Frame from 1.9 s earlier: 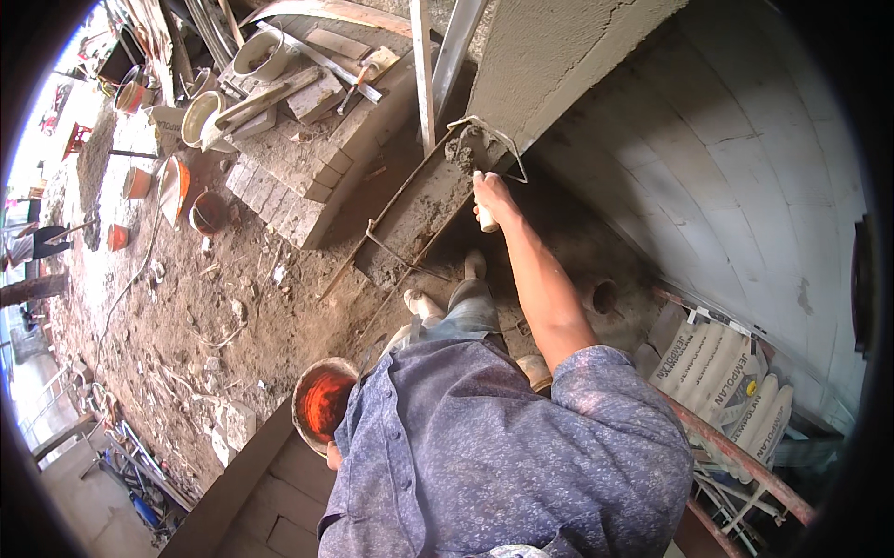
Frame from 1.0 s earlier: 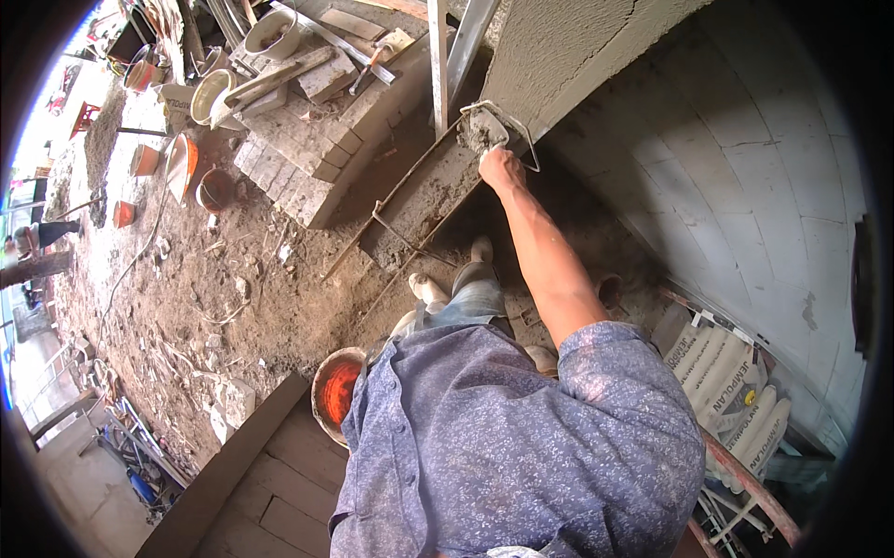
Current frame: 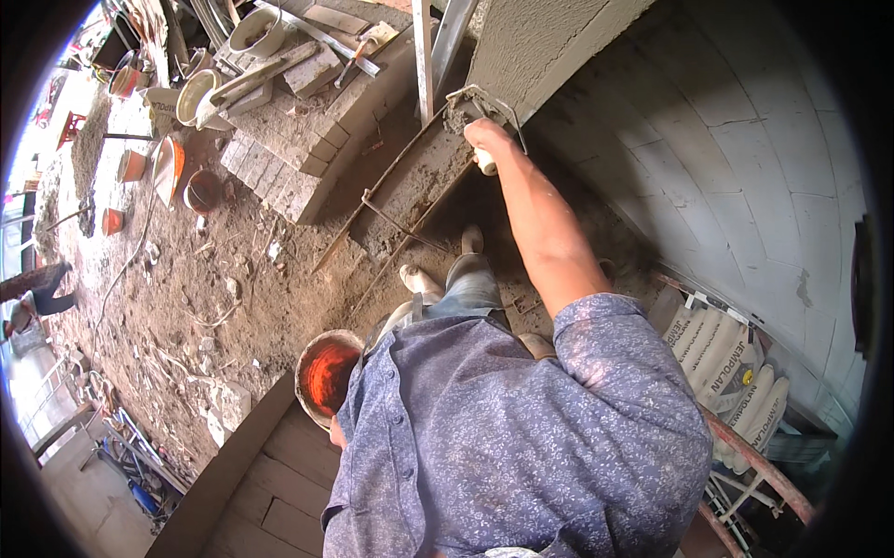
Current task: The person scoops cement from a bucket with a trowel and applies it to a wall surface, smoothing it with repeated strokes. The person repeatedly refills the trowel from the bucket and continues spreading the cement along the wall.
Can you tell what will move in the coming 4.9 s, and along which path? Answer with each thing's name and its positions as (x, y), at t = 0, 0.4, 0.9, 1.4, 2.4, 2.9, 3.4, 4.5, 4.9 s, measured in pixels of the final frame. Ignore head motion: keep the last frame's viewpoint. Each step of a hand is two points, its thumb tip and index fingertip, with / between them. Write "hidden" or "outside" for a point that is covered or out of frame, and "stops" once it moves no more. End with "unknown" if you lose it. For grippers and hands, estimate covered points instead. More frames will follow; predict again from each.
orange cement bucket: (330, 377) (332, 378) (330, 377) (338, 378) (346, 410) (366, 399) (389, 391) (476, 368) (515, 362)
wooden-handled trowel: (472, 120) (480, 131) (502, 149) (488, 147) (479, 191) (463, 168) (535, 225) hidden hidden
left hand: (333, 416)/(341, 417) (335, 418)/(343, 419) (337, 415)/(345, 416) (350, 413)/(352, 416) (338, 430)/(342, 426) (363, 448)/(355, 443) (382, 432)/(361, 418) (409, 417)/(389, 375) (468, 379)/(452, 328)
right hand: (477, 139)/(475, 145) (479, 139)/(486, 143) (494, 156)/(500, 168) (487, 154)/(494, 169) (493, 220)/(495, 209) (478, 185)/(480, 176) (533, 264)/(535, 252) (504, 319)/(502, 302) (529, 357)/(524, 340)

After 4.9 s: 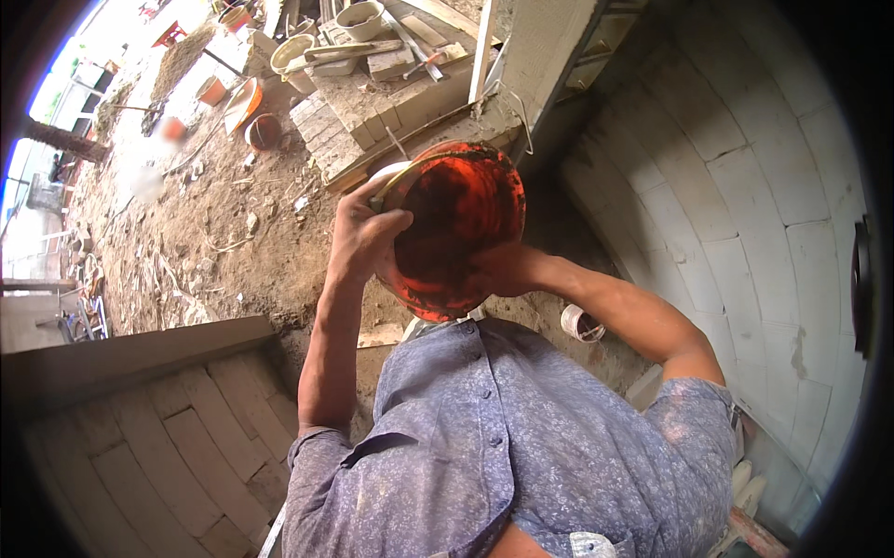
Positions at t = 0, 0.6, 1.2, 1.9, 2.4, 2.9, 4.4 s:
orange cement bucket: (447, 230) (339, 321) (305, 369) (294, 332) (315, 344) (322, 351) (298, 270)
wooden-handled trowel: hidden (481, 221) (478, 146) (490, 142) (498, 154) (491, 132) (340, 232)
left hand: (400, 221)/(402, 178) (307, 352)/(297, 342) (300, 397)/(303, 404) (290, 365)/(292, 371) (308, 375)/(310, 380) (322, 385)/(324, 392) (269, 300)/(254, 288)
right hand: (473, 282)/(475, 274) (498, 231)/(495, 244) (463, 153)/(470, 159) (494, 145)/(495, 159) (500, 160)/(511, 165) (495, 137)/(499, 155) (377, 234)/(377, 225)

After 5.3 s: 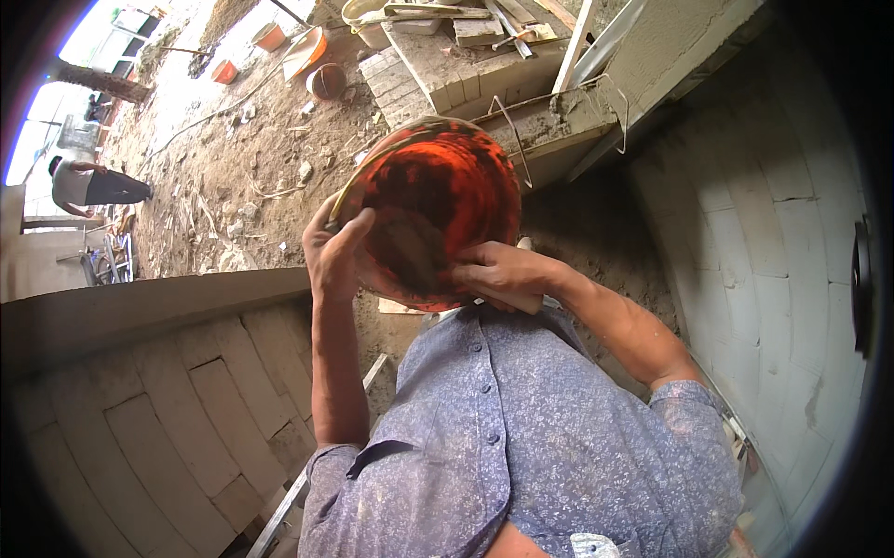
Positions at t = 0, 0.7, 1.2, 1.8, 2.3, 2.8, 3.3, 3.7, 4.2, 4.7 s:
orange cement bucket: (430, 212) (400, 335) (416, 371) (394, 357) (398, 365) (386, 346) (386, 337) (397, 342) (381, 346) (378, 325)
wooden-handled trowel: (440, 265) (561, 107) (559, 131) (571, 118) (545, 148) (566, 146) (543, 148) (543, 139) (573, 122) (581, 123)
left hand: (366, 214)/(359, 189) (391, 364)/(379, 367) (413, 406)/(416, 414) (396, 390)/(399, 394) (396, 398)/(400, 404) (380, 385)/(383, 387) (378, 375)/(382, 377) (393, 376)/(397, 382) (375, 369)/(378, 373) (364, 350)/(369, 354)
right hand: (459, 273)/(463, 287) (591, 129)/(592, 120) (566, 142)/(573, 146) (581, 125)/(582, 137) (554, 153)/(562, 162) (571, 152)/(569, 166) (554, 153)/(561, 153) (558, 147)/(568, 148) (574, 129)/(578, 141) (587, 131)/(588, 137)

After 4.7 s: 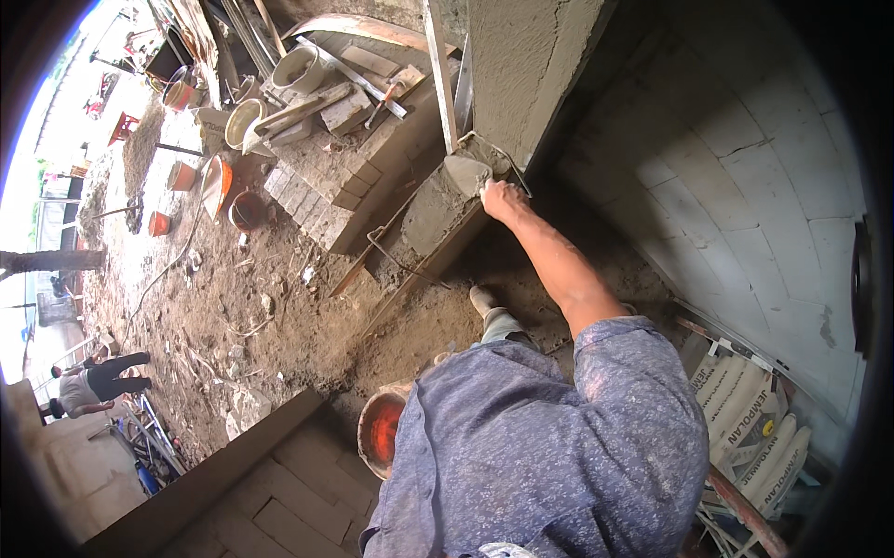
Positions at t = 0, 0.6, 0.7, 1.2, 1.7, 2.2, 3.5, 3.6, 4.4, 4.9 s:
orange cement bucket: (383, 432) (373, 432) (377, 428) (385, 429) (391, 441) (381, 422) (332, 443) (329, 442) (383, 432) (434, 459)
wooden-handled trowel: (478, 183) (475, 209) (468, 226) (463, 200) (467, 192) (486, 216) hidden hidden (459, 261) (447, 234)
left hand: (380, 458)/(386, 458) (378, 463)/(384, 462) (380, 460)/(386, 460) (393, 464)/(398, 465) (393, 468)/(397, 472) (378, 454)/(380, 457) (296, 465)/(270, 437) (296, 467)/(269, 438) (382, 450)/(369, 450) (444, 484)/(449, 490)
right hand: (487, 191)/(492, 193) (478, 214)/(485, 229) (470, 231)/(479, 243) (461, 214)/(473, 221) (478, 200)/(488, 197) (491, 225)/(500, 235) (372, 407)/(372, 395) (370, 417)/(370, 405) (474, 276)/(485, 279) (468, 239)/(473, 232)

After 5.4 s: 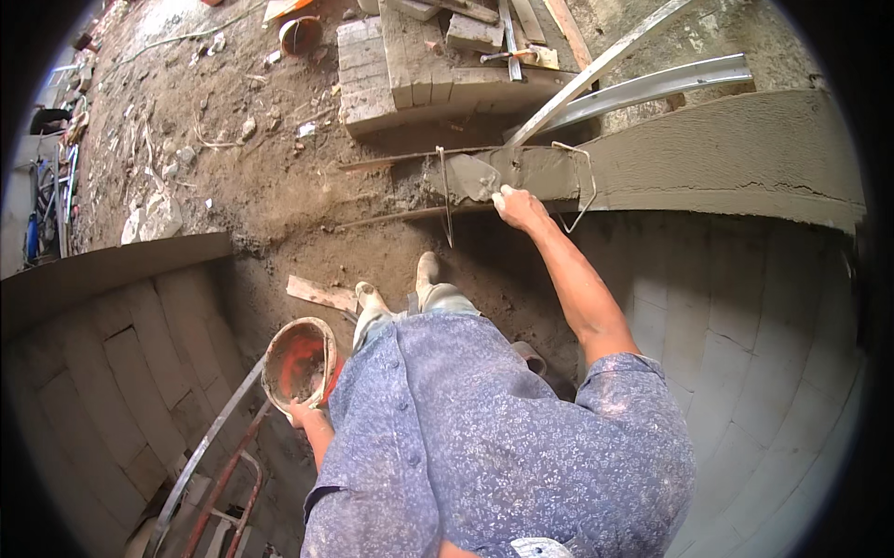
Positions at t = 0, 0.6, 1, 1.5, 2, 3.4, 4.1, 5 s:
orange cement bucket: (302, 365) (292, 335) (276, 302) (261, 313) (266, 313) (269, 304) (239, 339) (215, 190)
wooden-handled trowel: (485, 187) (470, 201) (525, 205) (497, 186) (449, 262) (316, 328) (429, 234) (419, 245)
left hand: (292, 399)/(297, 402) (272, 365)/(268, 365) (250, 338)/(246, 335) (231, 337)/(223, 329) (239, 331)/(230, 309) (233, 334)/(227, 314) (212, 356)/(209, 354) (186, 195)/(187, 193)
right hand: (496, 196)/(506, 196) (489, 204)/(497, 204) (541, 212)/(547, 214) (502, 199)/(511, 205) (460, 300)/(467, 285) (329, 353)/(330, 347) (426, 256)/(433, 255) (412, 260)/(418, 267)

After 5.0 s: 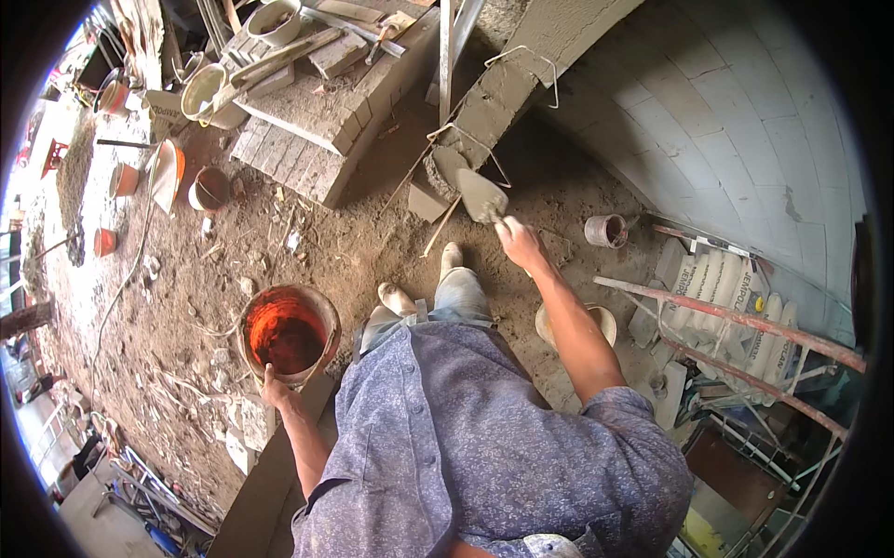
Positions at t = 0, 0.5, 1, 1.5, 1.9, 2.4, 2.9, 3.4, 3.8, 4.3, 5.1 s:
orange cement bucket: (288, 335) (292, 345) (300, 331) (313, 346) (341, 399) (384, 431) (373, 400) (387, 384) (389, 379) (380, 368) (402, 382)
wooden-handled trowel: (490, 209) (465, 169) (507, 215) (535, 154) (510, 178) (481, 157) (554, 172) (523, 125) (512, 156) (510, 119) (498, 123)
left hand: (269, 361)/(267, 360) (264, 373)/(263, 371) (272, 351)/(273, 353) (292, 365)/(292, 366) (330, 440)/(323, 442) (371, 469)/(362, 469) (372, 442)/(359, 442) (384, 422)/(383, 425) (377, 408)/(376, 410) (376, 407)/(370, 411) (402, 414)/(403, 421)
right hand: (499, 222)/(504, 225) (470, 174)/(472, 189) (510, 224)/(514, 231) (546, 170)/(546, 176) (526, 186)/(529, 189) (498, 169)/(497, 161) (561, 199)/(563, 187) (537, 131)/(542, 132) (526, 159)/(531, 163) (516, 124)/(524, 135) (501, 126)/(508, 141)

